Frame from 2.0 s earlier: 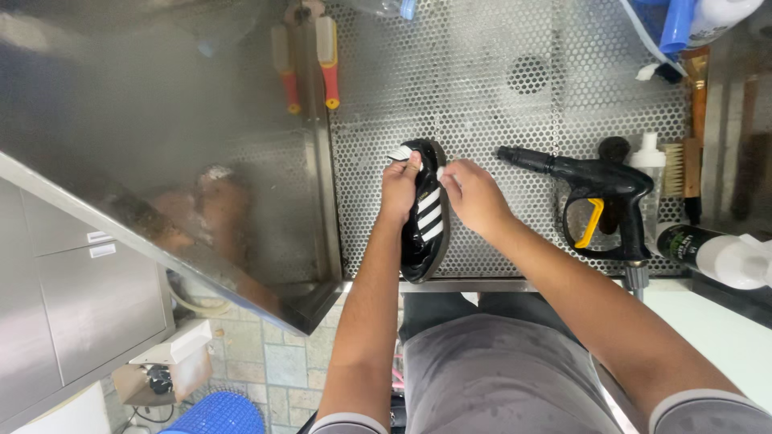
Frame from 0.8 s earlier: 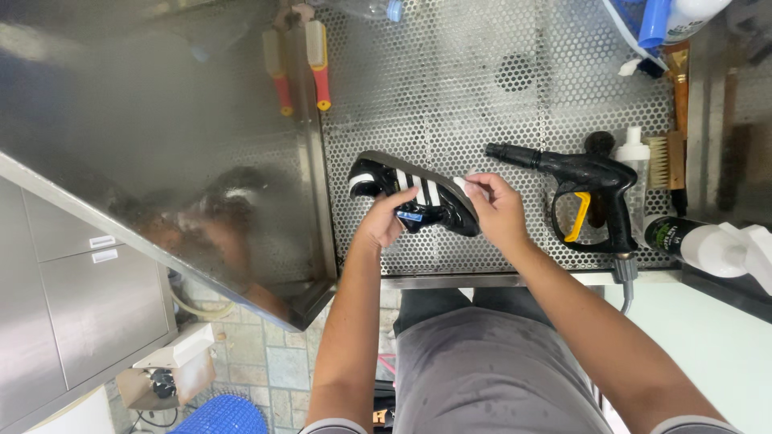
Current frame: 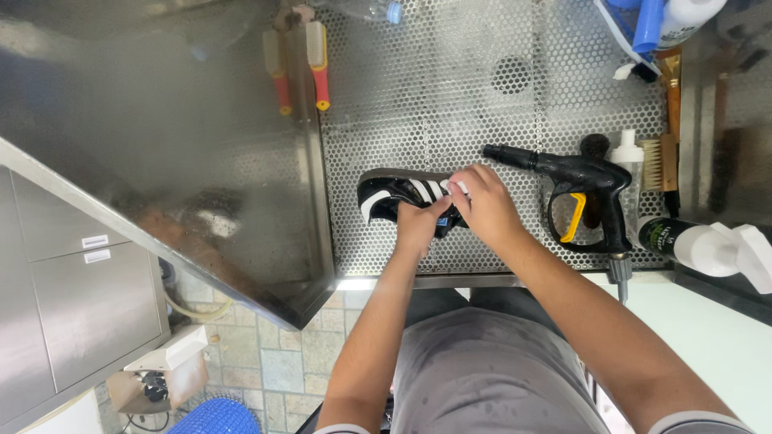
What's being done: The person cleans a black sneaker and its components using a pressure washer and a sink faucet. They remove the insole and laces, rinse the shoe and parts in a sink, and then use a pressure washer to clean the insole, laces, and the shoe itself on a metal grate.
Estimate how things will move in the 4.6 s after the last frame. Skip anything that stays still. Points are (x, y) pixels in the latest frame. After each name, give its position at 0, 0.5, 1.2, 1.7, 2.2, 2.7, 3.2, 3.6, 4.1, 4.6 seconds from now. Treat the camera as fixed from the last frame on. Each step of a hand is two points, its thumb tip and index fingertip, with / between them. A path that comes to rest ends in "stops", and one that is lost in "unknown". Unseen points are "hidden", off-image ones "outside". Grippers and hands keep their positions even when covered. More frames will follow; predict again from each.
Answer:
black sneaker with white stripes: (413, 197) (416, 195) (420, 193) (423, 198) (425, 192) (386, 180) (391, 171) (388, 164) (394, 160) (389, 156)
small white sponge: (460, 188) (458, 179) (457, 182) (462, 193) (465, 180) (462, 121) stops
black pressure washer gun with yellow trigger: (581, 174) (581, 174) (581, 174) (581, 174) (581, 174) (580, 173) (542, 226) (547, 253) (581, 225) (568, 246)
left hand: (447, 199)/(447, 191) (457, 196)/(450, 184) (457, 195)/(451, 184) (457, 197)/(447, 181) (456, 199)/(447, 182) (400, 178)/(385, 150) (402, 161)/(396, 151) (394, 146)/(395, 139) (399, 143)/(398, 138) (388, 137)/(390, 132)
right hand: (451, 187)/(455, 183) (457, 179)/(461, 177) (464, 187)/(465, 184) (466, 195)/(471, 190) (472, 184)/(476, 179) (568, 187)/(635, 158) (540, 249)/(530, 248) (541, 271)/(539, 284) (580, 241)/(576, 259) (562, 275)/(561, 255)

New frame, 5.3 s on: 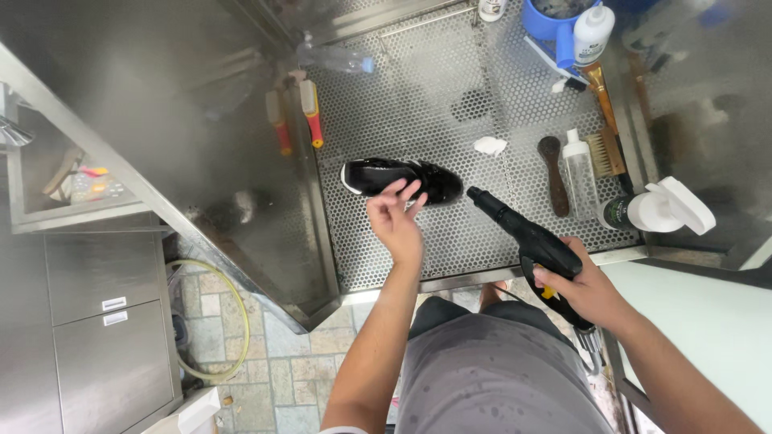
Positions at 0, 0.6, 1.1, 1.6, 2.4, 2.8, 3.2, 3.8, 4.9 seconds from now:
black sneaker with white stripes: (402, 181) (406, 182) (416, 215) (407, 207) stops
black pressure washer gun with yellow trigger: (540, 247) (520, 236) (471, 223) (480, 221) (459, 207) stops
left hand: (398, 196)/(393, 197) (403, 198)/(391, 169) (413, 222)/(397, 204) (437, 230)/(422, 185) (437, 223)/(418, 183) (437, 225)/(418, 185) (436, 225)/(418, 185) (435, 227)/(417, 186) (416, 232)/(393, 182)
right hand: (537, 272)/(546, 252) (520, 264)/(529, 252) (470, 242)/(485, 231) (479, 243)/(487, 251) (463, 226)/(475, 231) stops

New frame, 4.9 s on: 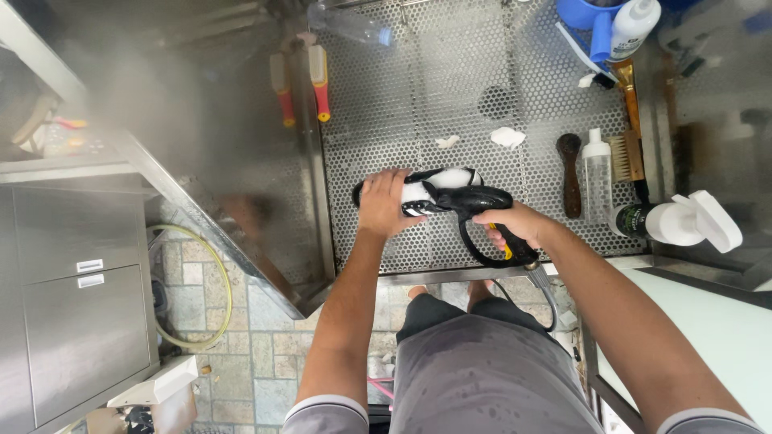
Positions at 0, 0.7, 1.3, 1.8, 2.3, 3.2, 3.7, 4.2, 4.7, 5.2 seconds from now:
black sneaker with white stripes: (415, 193) (416, 193) (417, 192) (424, 190) (432, 204) (443, 191) (432, 172) (489, 173) (376, 262) (211, 300)
black pressure washer gun with yellow trigger: (475, 199) (477, 198) (478, 197) (498, 211) (547, 187) (559, 169) (559, 169) (559, 169) (559, 169) hidden
left hand: (425, 222)/(406, 168) (427, 220)/(411, 179) (427, 221)/(409, 176) (441, 218)/(397, 169) (429, 190)/(424, 175) (401, 177)/(407, 173) (408, 184)/(417, 183) (406, 234)/(409, 221) (346, 336)/(346, 331) (293, 374)/(292, 368)
right hand: (475, 220)/(490, 227) (477, 218)/(490, 225) (477, 218)/(490, 225) (498, 242)/(497, 233) (536, 211)/(547, 205) (466, 242)/(501, 196) (449, 215)/(455, 149) (453, 216)/(463, 198) (374, 302)/(368, 268) (234, 319)/(232, 298)

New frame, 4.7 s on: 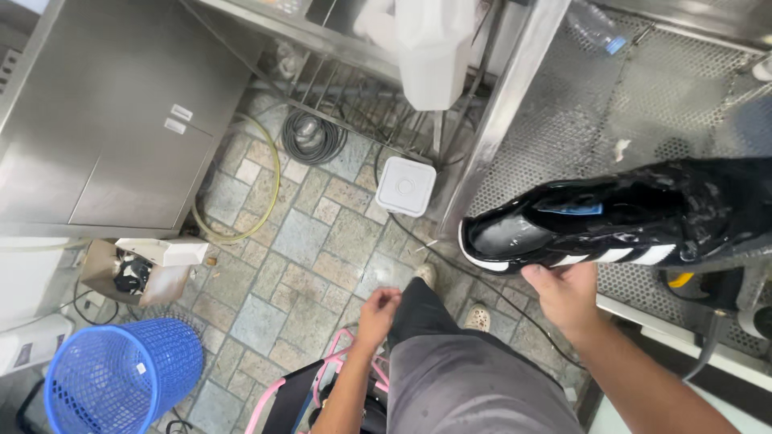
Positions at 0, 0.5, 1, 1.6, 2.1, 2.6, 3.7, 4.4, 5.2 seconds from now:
black sneaker with white stripes: (615, 219) (314, 180) outside outside outside outside (328, 4) outside outside
cream sneaker with dark stripes and tan sole: hidden hidden outside outside outside outside (243, 26) (224, 51) (201, 23)
gray-soled sneaker with pink and yellow trim: hidden hidden outside outside outside (262, 25) (215, 41) stops
gray-soled sneaker with pink and yellow trim: hidden hidden outside outside (254, 34) (300, 82) (331, 130) stops
left hand: (398, 297)/(398, 293) (318, 305)/(317, 300) (287, 258)/(287, 255) (297, 107)/(292, 97) (353, 77)/(339, 44) (362, 89)/(348, 57) (304, 73)/(273, 42) (236, 96)/(241, 92) (247, 102)/(240, 87)
right hand: (527, 265)/(535, 234) (361, 215)/(369, 196) (355, 32)/(389, 0) (392, 15)/outside (427, 35)/outside (398, 73)/(389, 37) (388, 92)/(379, 55) (309, 86)/(309, 59) (273, 72)/(268, 16)

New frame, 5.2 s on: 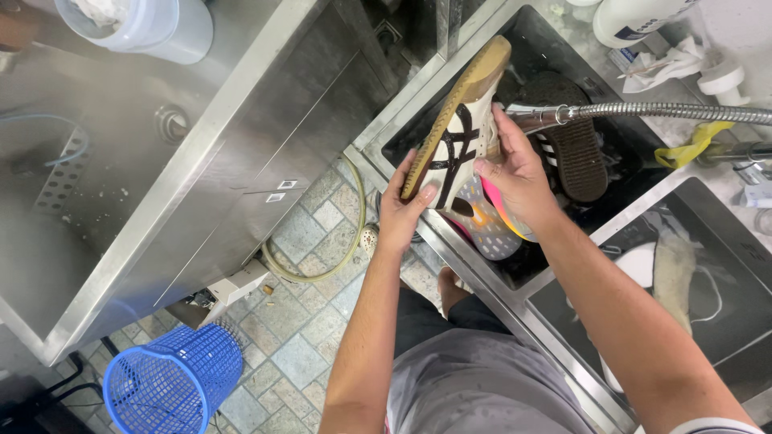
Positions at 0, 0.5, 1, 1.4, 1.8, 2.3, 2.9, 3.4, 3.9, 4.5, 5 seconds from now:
black sneaker with white stripes: (569, 139) (569, 139) (536, 114) (524, 105) (625, 96) stops
cream sneaker with dark stripes and tan sole: (458, 127) (428, 100) (437, 107) (574, 73) stops
gray-soled sneaker with pink and yellow trim: (507, 207) (488, 173) (484, 173) (490, 183) (495, 199) (487, 218) (515, 141) stops
gray-soled sneaker with pink and yellow trim: (481, 222) (481, 222) (481, 222) (467, 215) (465, 232) (467, 252) (565, 163) stops
white and yellow insole: (636, 265) (636, 265) (636, 265) (636, 265) (636, 265) (636, 265) (599, 262) (577, 233) (565, 187) (672, 171) (637, 198)
white and yellow insole: (610, 368) (610, 368) (610, 368) (610, 368) (610, 368) (625, 321) (731, 299) (670, 239) (629, 180) (679, 187) (632, 230)
beige insole: (673, 277) (673, 277) (673, 277) (673, 277) (673, 277) (673, 277) (673, 277) (673, 277) (738, 147) (755, 178) (651, 246)
bunch of black and white shoelaces: (714, 295) (714, 295) (714, 295) (714, 295) (714, 295) (714, 295) (714, 295) (714, 295) (719, 120) outside (726, 204)
left hand: (432, 186)/(414, 155) (426, 153)/(387, 125) (415, 157)/(410, 114) (485, 175)/(461, 149) (470, 188)/(464, 167) (511, 247)/(504, 220) (543, 292)/(541, 255) (535, 260)/(524, 239) (556, 233)/(551, 230) (578, 215)/(598, 200) (510, 212)/(497, 177)
right hand: (477, 167)/(493, 108) (471, 200)/(485, 146) (487, 175)/(507, 133) (492, 179)/(499, 155) (619, 230)/(628, 209) (579, 319)/(604, 303) (631, 298)/(648, 297) (578, 255)/(611, 247) (550, 212)/(540, 213) (585, 206)/(564, 201) (540, 226)/(541, 222)

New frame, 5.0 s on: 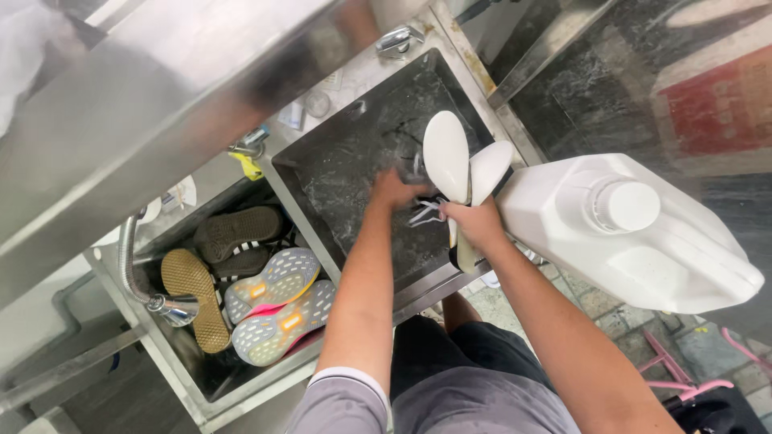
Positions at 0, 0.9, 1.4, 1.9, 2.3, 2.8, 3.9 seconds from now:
white and yellow insole: (446, 157) (500, 152) (613, 125) (713, 143) (676, 152) (660, 145) outside
white and yellow insole: (489, 171) (516, 177) (637, 167) (755, 193) (742, 188) hidden outside
beige insole: (466, 241) (552, 263) (688, 298) outside outside hidden hidden
bunch of black and white shoelaces: (428, 209) (481, 204) (561, 209) (620, 170) (571, 168) (490, 203) outside
left hand: (427, 192)/(394, 167) (484, 219)/(478, 212) (455, 138)/(461, 98) (492, 204)/(494, 199) (498, 195)/(504, 195) (428, 145)/(427, 102) outside
right hand: (442, 205)/(443, 196) (486, 185)/(464, 190) (535, 212)/(524, 177) (567, 208)/(568, 182) (540, 207)/(542, 185) (499, 226)/(500, 190) outside

